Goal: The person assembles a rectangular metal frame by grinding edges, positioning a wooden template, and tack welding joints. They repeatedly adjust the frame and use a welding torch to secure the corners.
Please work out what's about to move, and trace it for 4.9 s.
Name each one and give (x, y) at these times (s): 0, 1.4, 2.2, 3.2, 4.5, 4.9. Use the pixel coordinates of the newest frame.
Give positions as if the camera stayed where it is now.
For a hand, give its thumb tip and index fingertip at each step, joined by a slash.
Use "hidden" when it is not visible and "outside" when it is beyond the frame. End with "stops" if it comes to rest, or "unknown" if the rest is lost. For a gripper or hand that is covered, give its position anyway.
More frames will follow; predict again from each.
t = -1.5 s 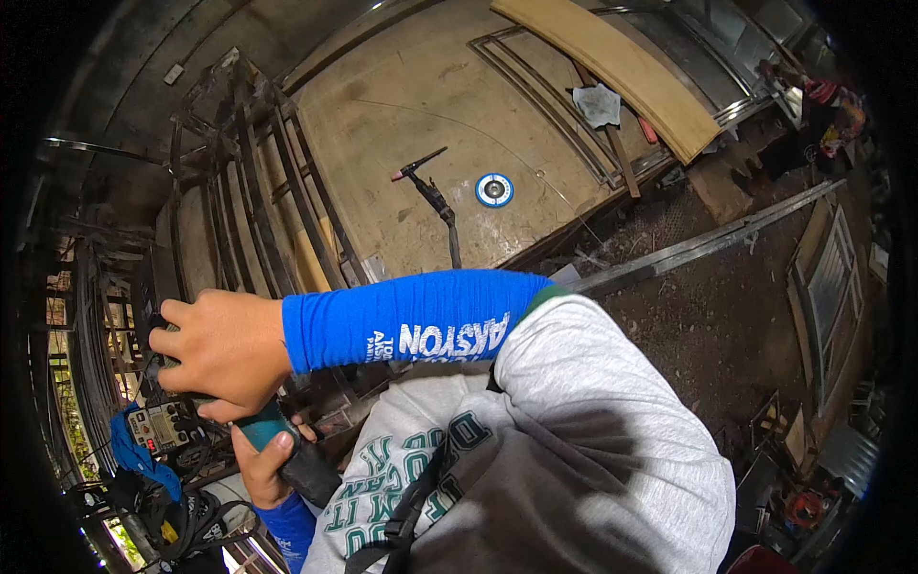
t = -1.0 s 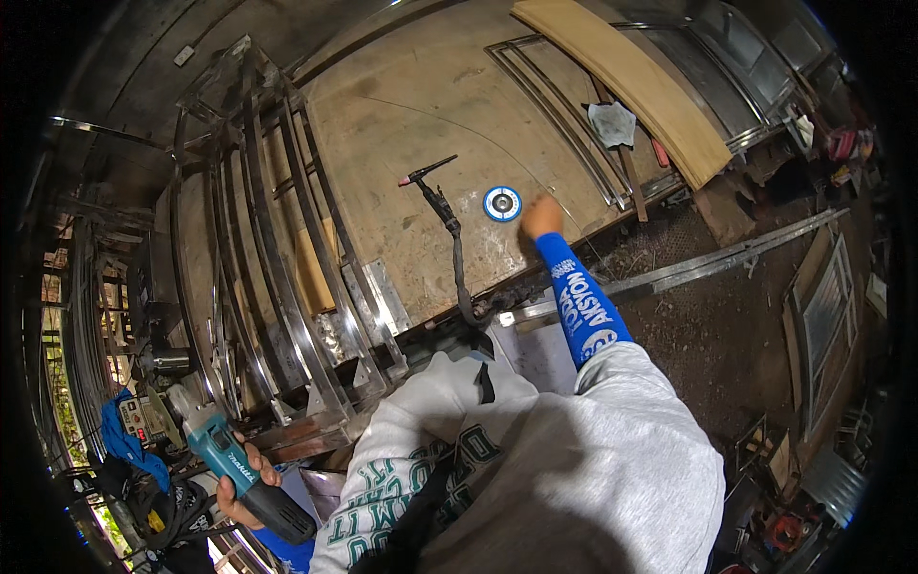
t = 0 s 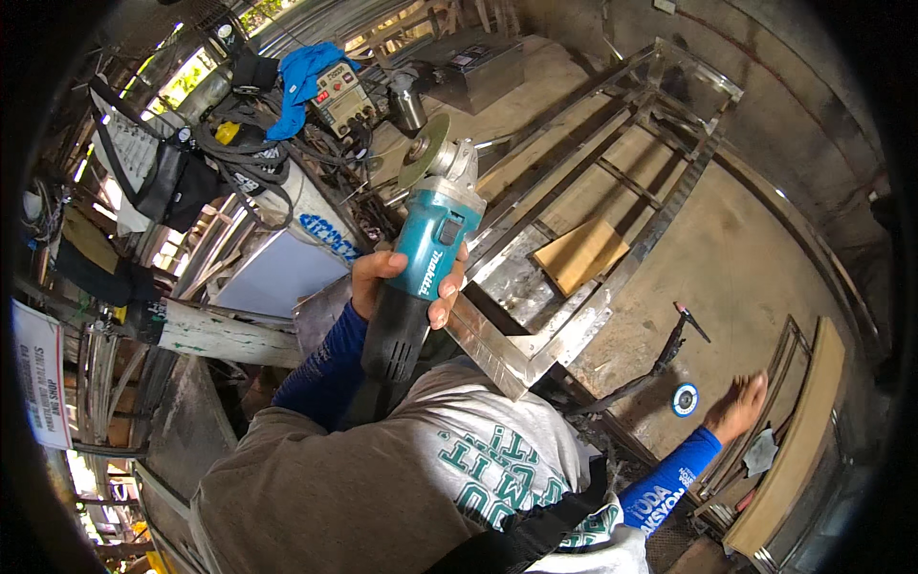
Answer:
teal angle grinder: (426, 251) (453, 187) (485, 262) stops
thin tungsten electrode: hidden hidden (632, 297) (612, 266) stops
left hand: (393, 256)/(464, 251) (431, 208)/(471, 211) (462, 289)/(490, 276) stops
right hand: (759, 380)/(757, 372) (597, 261)/(609, 251) (652, 344)/(649, 312) (636, 318)/(628, 277) (636, 332)/(628, 275) (636, 332)/(627, 276)

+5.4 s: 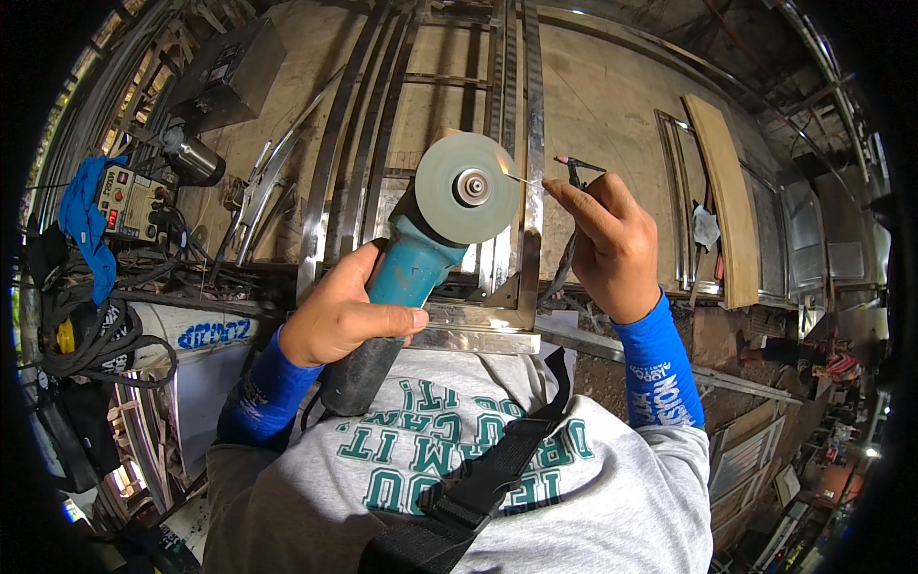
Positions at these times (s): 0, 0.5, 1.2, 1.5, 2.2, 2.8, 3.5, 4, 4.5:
teal angle grinder: (410, 270) (408, 267) (383, 232) (365, 224) (254, 225) (333, 151) hidden hidden (346, 172)
thin tungsten electrode: (526, 181) (525, 180) hidden hidden hidden hidden (657, 317) hidden hidden
left hand: (420, 319)/(419, 270) (421, 320)/(418, 269) (382, 264)/(402, 238) (354, 260)/(380, 230) (250, 220)/(250, 212) (345, 163)/(332, 158) (259, 101)/(254, 92) (428, 285)/(439, 255) (436, 315)/(447, 302)
right hand: (585, 226)/(554, 185) (585, 229)/(554, 185) (488, 267)/(484, 266) (446, 279)/(441, 282) (710, 285)/(701, 270) (680, 366)/(679, 355) (659, 327)/(656, 320) (499, 263)/(501, 240) (585, 205)/(601, 199)

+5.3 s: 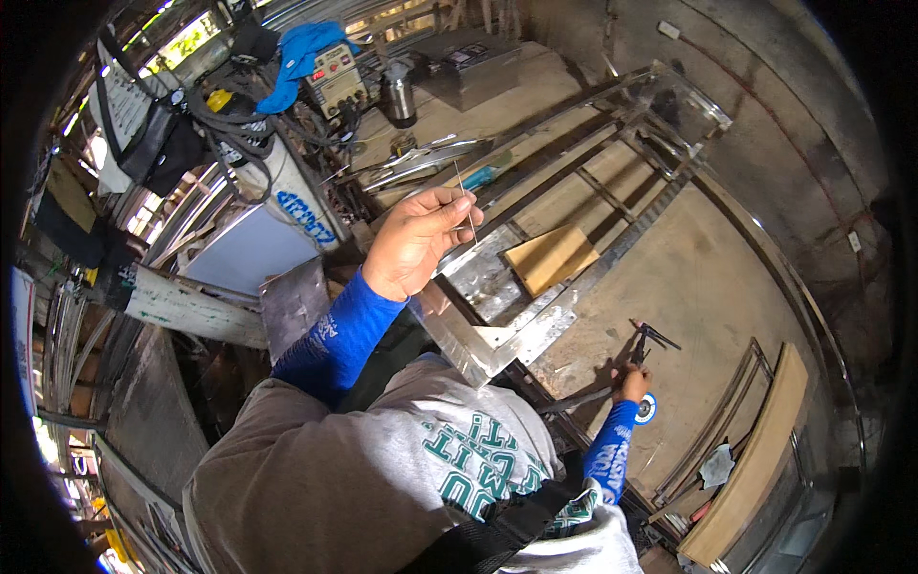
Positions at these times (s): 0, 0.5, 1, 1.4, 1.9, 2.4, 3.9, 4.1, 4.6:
thin tungsten electrode: (465, 198) (526, 251) (532, 264) (535, 270) (531, 274) hidden hidden hidden hidden
black TIG welding torch with pink nozzle: (638, 349) (640, 352) (603, 331) (594, 330) (579, 330) (613, 359) (554, 362) stops
left hand: (459, 203)/(470, 201) (512, 256)/(513, 246) (519, 268)/(522, 260) (520, 272)/(525, 264) (519, 275)/(522, 267) (511, 261)/(520, 248) (534, 327)/(535, 307) (546, 332)/(542, 307) (544, 332)/(544, 311)
right hand: (628, 358)/(636, 362) (636, 397)/(643, 379) (599, 380)/(606, 359) (591, 378)/(599, 360) (580, 375)/(579, 360) (614, 405)/(617, 386) (575, 408)/(584, 395) stops

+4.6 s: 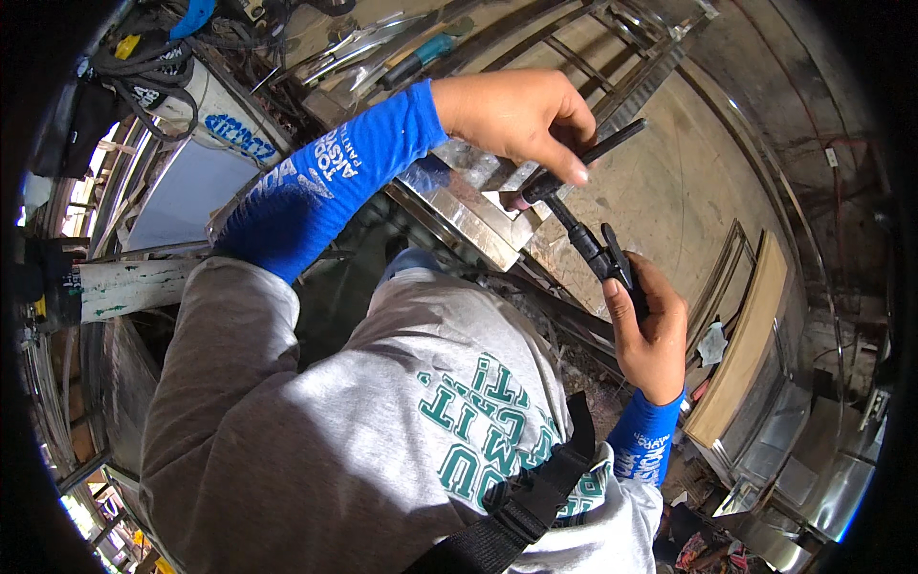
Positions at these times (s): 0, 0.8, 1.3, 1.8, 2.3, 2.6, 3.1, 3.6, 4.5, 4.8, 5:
black TIG welding torch with pink nozzle: (575, 230) (593, 232) (686, 208) (626, 219) (615, 231) (616, 214) stops
small triangular metal plate: hidden hidden hidden hidden hidden hidden hidden (386, 20) (405, 72) (432, 152) (442, 194)
left hand: (577, 192)/(569, 169) (592, 176)/(591, 167) (289, 18)/(304, 2) (246, 86)/(248, 64) (307, 96)/(312, 100) (347, 109)/(351, 101) (353, 102)/(358, 95) (366, 16)/(387, 13) outside (465, 62)/(470, 71) (478, 64)/(485, 70)
right hand: (610, 285)/(619, 266) (616, 284)/(624, 260) (666, 247)/(652, 249) (606, 235)/(606, 242) (609, 275)/(620, 281) (579, 359)/(582, 363) (507, 416)/(507, 416) (602, 465)/(612, 465) (405, 76)/(418, 77) (426, 158)/(444, 162) (434, 201)/(454, 206)

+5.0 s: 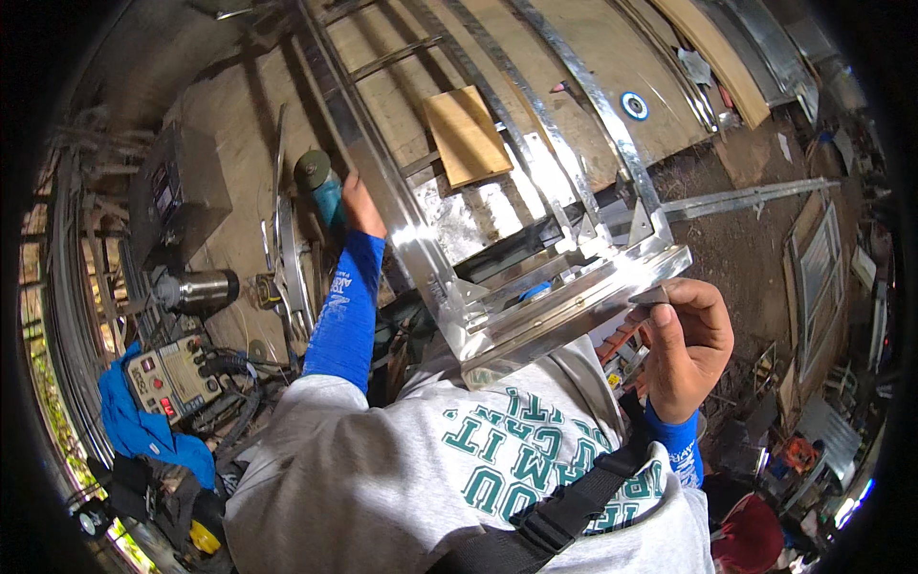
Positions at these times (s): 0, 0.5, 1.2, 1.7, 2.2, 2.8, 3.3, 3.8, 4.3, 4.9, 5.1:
small triangular metal plate: (653, 296) (671, 281) (581, 209) (486, 145) (453, 188) (497, 186) (510, 233) (495, 267) (490, 315) stops
small rectangular plywood board: (466, 136) (464, 135) (454, 149) (448, 129) (443, 140) (472, 139) (453, 213) (463, 210) (462, 211) (468, 208) (470, 206)
left hand: (362, 168)/(373, 163) (455, 169)/(459, 167) (428, 198)/(446, 185) (453, 187)/(487, 180) (441, 207)/(484, 195) (442, 202)/(470, 210) (457, 247)/(450, 213) (461, 257)/(460, 227) (485, 299)/(486, 252) (489, 311)/(485, 259) (485, 316)/(481, 263)
right hand: (662, 307)/(668, 291) (676, 298)/(679, 283) (603, 209)/(601, 198) (495, 140)/(495, 133) (471, 193)/(519, 144) (517, 194)/(509, 164) (516, 235)/(498, 195) (511, 279)/(505, 163) (512, 315)/(546, 149) (538, 261)/(535, 159) (556, 269)/(540, 185)

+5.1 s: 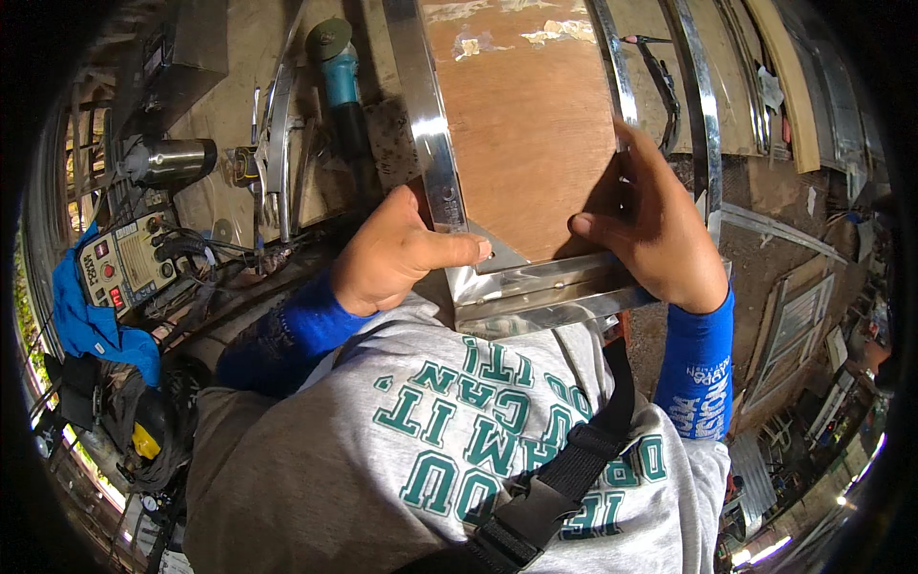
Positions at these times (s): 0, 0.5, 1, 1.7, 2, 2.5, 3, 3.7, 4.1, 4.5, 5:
black TIG welding torch with pink nozzle: (651, 63) (651, 63) (651, 63) (651, 63) (651, 63) (651, 63) (651, 63) (651, 63) (651, 63) (651, 63) (704, 91)
small triangular metal plate: (495, 253) (495, 255) (495, 254) (498, 253) (496, 252) (494, 249) (497, 248) (494, 248) (490, 247) (462, 254) (479, 247)
small rectangular plywood board: (522, 122) (520, 124) (519, 114) (519, 117) (521, 119) (521, 125) (523, 123) (520, 116) (516, 122) (491, 122) (510, 120)
left hand: (485, 253)/(495, 188) (482, 258)/(492, 190) (488, 254)/(505, 191) (489, 252)/(499, 193) (489, 253)/(502, 189) (483, 255)/(499, 190) (485, 253)/(500, 191) (486, 255)/(502, 188) (482, 252)/(496, 184) (453, 256)/(468, 183) (469, 256)/(477, 183)
right hand: (581, 227)/(594, 127) (595, 254)/(590, 137) (517, 242)/(615, 99) (524, 250)/(609, 106) (560, 223)/(617, 104) (579, 256)/(579, 115) (581, 257)/(571, 144) (534, 262)/(606, 113) (772, 117)/(791, 86) (686, 115)/(698, 113) (690, 106)/(690, 113)

